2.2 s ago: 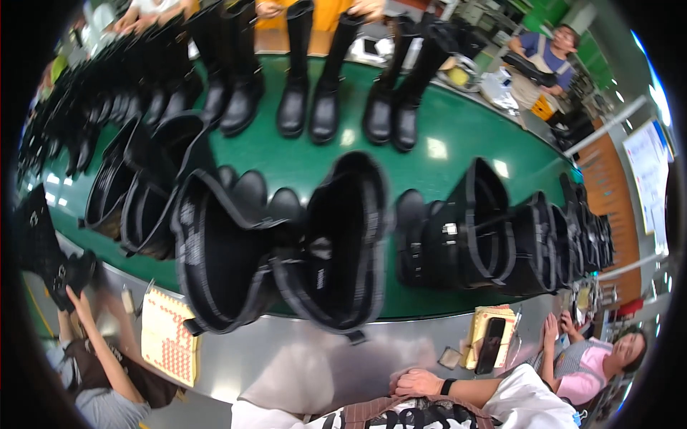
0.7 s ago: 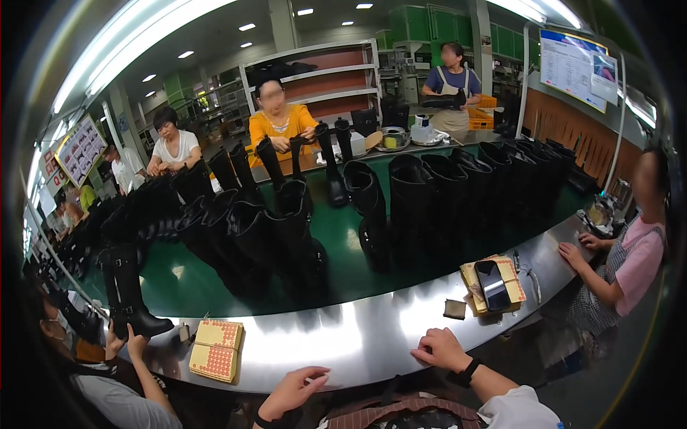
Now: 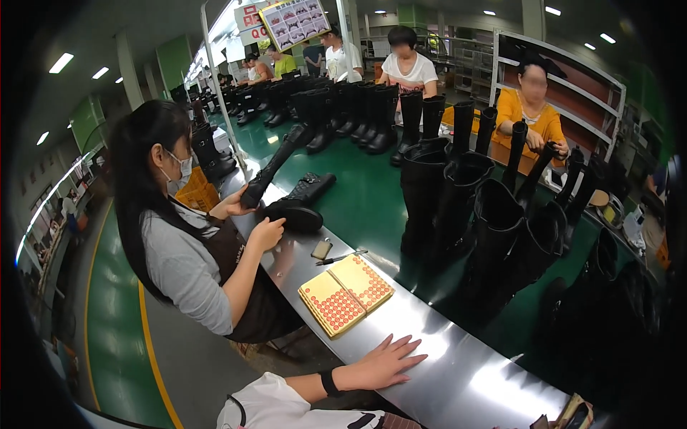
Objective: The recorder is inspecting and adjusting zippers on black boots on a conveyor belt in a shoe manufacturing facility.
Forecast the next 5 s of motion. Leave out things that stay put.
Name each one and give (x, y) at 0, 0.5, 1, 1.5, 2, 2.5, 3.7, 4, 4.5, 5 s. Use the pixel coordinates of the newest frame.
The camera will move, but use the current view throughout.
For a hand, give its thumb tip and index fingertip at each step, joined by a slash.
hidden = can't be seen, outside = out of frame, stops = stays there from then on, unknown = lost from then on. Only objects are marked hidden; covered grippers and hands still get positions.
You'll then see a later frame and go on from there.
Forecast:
tall black buckled boot: (488, 236) (488, 236) (488, 236) (480, 227) (522, 295) (518, 347) (526, 365) (527, 337) (538, 343) (520, 331)
tall black buckled boot: (526, 257) (526, 257) (526, 257) (517, 242) (550, 288) (553, 372) (583, 400) stops
left hand: (407, 376)/(424, 354) (412, 381)/(437, 359) (428, 363)/(446, 337) (503, 274)/(490, 247) (521, 324)/(511, 306) (468, 374)/(504, 358) (487, 380)/(515, 358) (496, 384)/(521, 368) (496, 387)/(516, 375) (484, 390)/(509, 369)
right hand: outside outside outside (492, 427)/outside (491, 421)/(532, 391) (510, 393)/(521, 383) (553, 332)/(555, 315) (538, 318)/(540, 313) (588, 326)/(582, 321) (503, 351)/(542, 312)

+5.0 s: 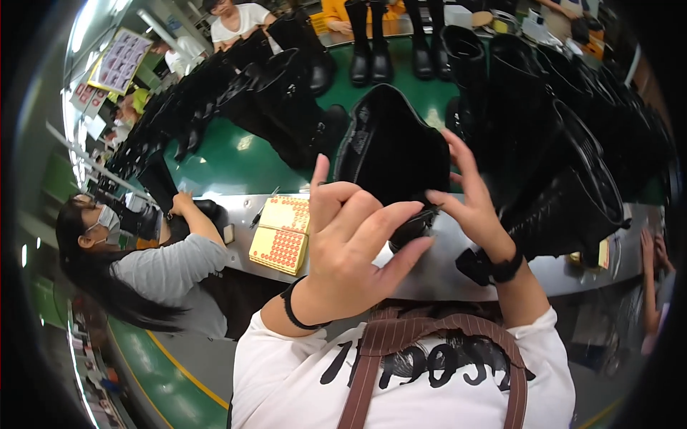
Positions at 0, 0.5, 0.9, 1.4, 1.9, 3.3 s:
tall black buckled boot: (392, 161) (383, 236) (363, 190) (366, 184) (377, 188) (373, 182)
left hand: (417, 238)/(417, 204) (346, 350)/(363, 340) (328, 186)/(244, 179) (408, 251)/(403, 239) (414, 247)/(409, 233) (414, 248)/(403, 231)
right hand: (431, 191)/(447, 134) (442, 144)/(437, 176) (438, 193)/(430, 181) (416, 242)/(421, 255) (439, 205)/(441, 243) (425, 202)/(424, 223)

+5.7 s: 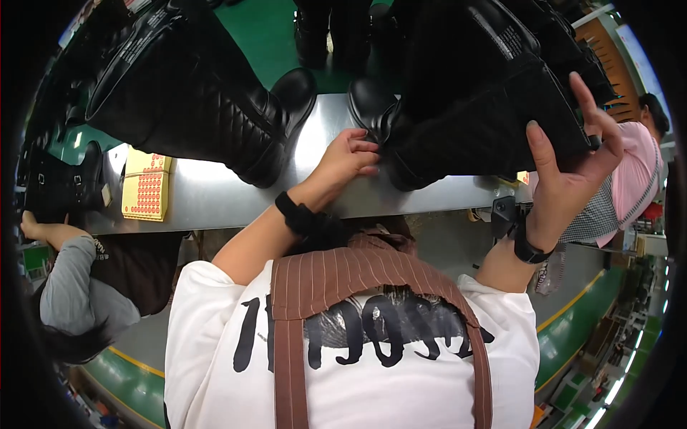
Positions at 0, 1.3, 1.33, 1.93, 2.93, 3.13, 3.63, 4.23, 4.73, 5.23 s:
tall black buckled boot: (204, 107) (204, 107) (204, 107) (204, 107) (203, 105) (201, 127) (217, 120) (185, 139) (449, 172) (288, 32)
tall black buckled boot: (478, 107) (489, 75) (491, 80) (469, 75) (439, 103) (446, 132) (462, 135) (288, 172) (481, 118) (458, 42)
left hand: (375, 155)/(365, 136) (444, 73)/(441, 121) (446, 74)/(444, 121) (447, 75)/(444, 123) (275, 171)/(260, 142) (262, 164)/(262, 136) (274, 153)/(289, 127) (57, 115)/(69, 86) (288, 116)/(332, 113) (243, 140)/(284, 120)
right hand: (525, 126)/(601, 110) (505, 164)/(561, 107) (544, 165)/(603, 115) (410, 163)/(446, 104) (375, 175)/(384, 147) (396, 172)/(384, 158) (404, 168)/(371, 150) (398, 112)/(377, 96) (431, 147)/(404, 133) (452, 146)/(415, 124)

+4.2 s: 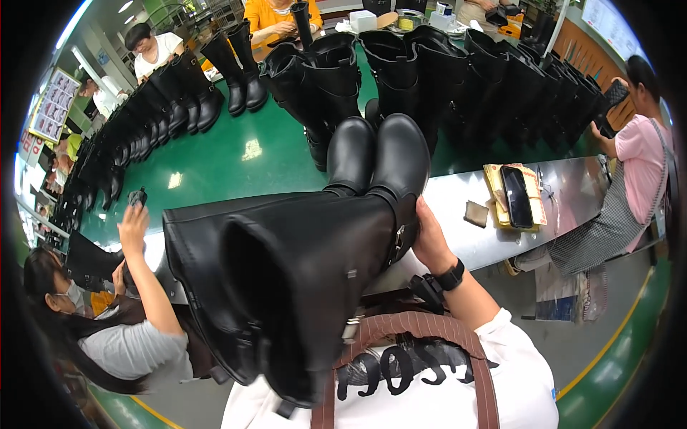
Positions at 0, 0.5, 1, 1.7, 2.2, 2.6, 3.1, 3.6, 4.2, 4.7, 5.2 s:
tall black buckled boot: (247, 231) (463, 239) (320, 144) (324, 139) (328, 154) (333, 146) (344, 163) (402, 236) (470, 82) outside (367, 35)
tall black buckled boot: (338, 257) (484, 184) (450, 127) (413, 128) (414, 133) (418, 133) (441, 176) (455, 258) (496, 26) outside (389, 35)
left hand: (132, 192)/(142, 170) (335, 214)/(367, 208) (301, 234)/(330, 216) (306, 231)/(327, 212) (303, 228)/(326, 211) (311, 228)/(345, 213) (346, 231)/(359, 216) (354, 242)/(374, 242) (332, 215)/(356, 217) (299, 210)/(317, 206) (300, 220)/(317, 217)
right hand: (418, 198)/(400, 187) (450, 220)/(426, 214) (464, 216)/(433, 204) (447, 214)/(423, 206) (448, 209)/(425, 205) (439, 224)/(409, 212) (483, 209)/(536, 83) (481, 210)/(417, 126) (614, 31)/(607, 22) outside (386, 7)/outside

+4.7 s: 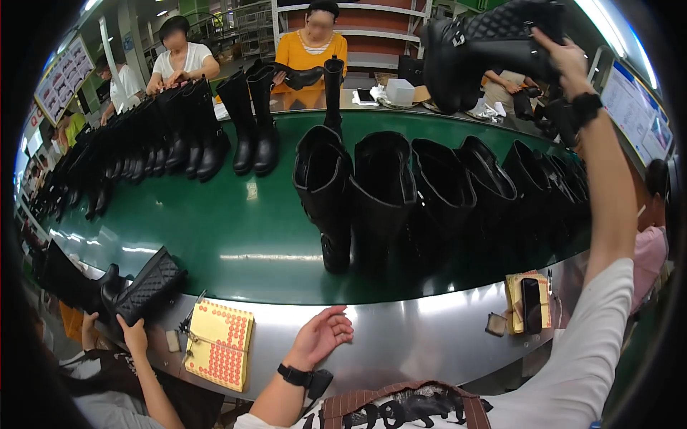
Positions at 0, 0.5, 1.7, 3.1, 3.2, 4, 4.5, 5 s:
tall black buckled boot: (488, 59) (416, 119) (420, 104) stops
tall black buckled boot: (499, 32) (433, 120) (469, 114) stops
tall black buckled boot: (325, 198) (325, 198) (325, 198) (314, 194) (306, 187) (193, 208) (243, 285) (243, 285)
tall black buckled boot: (379, 202) (379, 202) (379, 202) (356, 194) (346, 195) (239, 206) (302, 293) (302, 293)
tall black buckled boot: (438, 198) (438, 198) (438, 198) (438, 198) (438, 198) (438, 198) (438, 198) (429, 225)
tall black buckled boot: (485, 193) (485, 193) (485, 193) (485, 193) (485, 193) (485, 193) (485, 193) (454, 255)
left hand: (325, 311)/(345, 309) (328, 323)/(344, 320) (331, 312)/(347, 311) (361, 224)/(329, 210) (338, 209)/(320, 208) (246, 242)/(228, 240) (467, 229)/(451, 174) (481, 214)/(470, 216)
right hand: (535, 32)/(544, 41) (439, 90)/(439, 72) (482, 48)/(484, 41) (440, 355)/(450, 359) (440, 355)/(450, 360) (441, 354)/(449, 359) (441, 354)/(449, 358) (446, 353)/(458, 337)

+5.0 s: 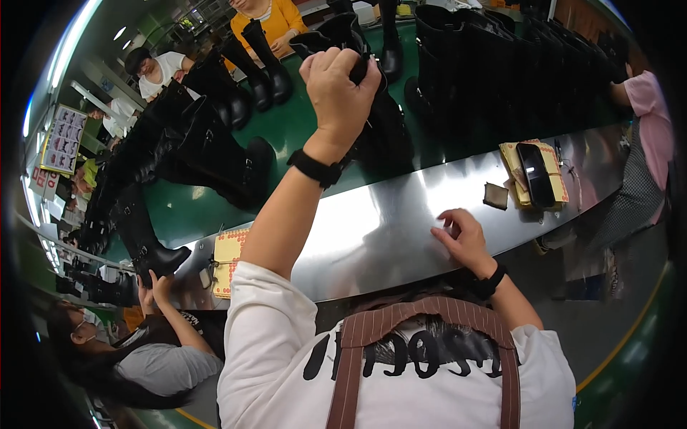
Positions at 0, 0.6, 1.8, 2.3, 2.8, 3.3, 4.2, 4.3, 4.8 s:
tall black buckled boot: (338, 91) (326, 202) (312, 255) (312, 263) (281, 215) (286, 210) (270, 203) (284, 195) (273, 196)
tall black buckled boot: (381, 113) (482, 150) (476, 162) stops
left hand: (372, 61)/(357, 66) (299, 214)/(221, 200) (284, 365)/(299, 357) (303, 357)/(304, 363) (254, 241)/(159, 262) (349, 269)/(338, 254) (287, 257)/(209, 227) (285, 229)/(247, 184) (302, 222)/(206, 214)
right hand: (432, 231)/(443, 213) (462, 196)/(472, 177) (356, 159)/(378, 190) (362, 163)/(350, 179) (360, 221)/(364, 201) (354, 256)/(365, 265) (316, 222)/(328, 243) (314, 222)/(326, 243) (321, 217)/(331, 237)

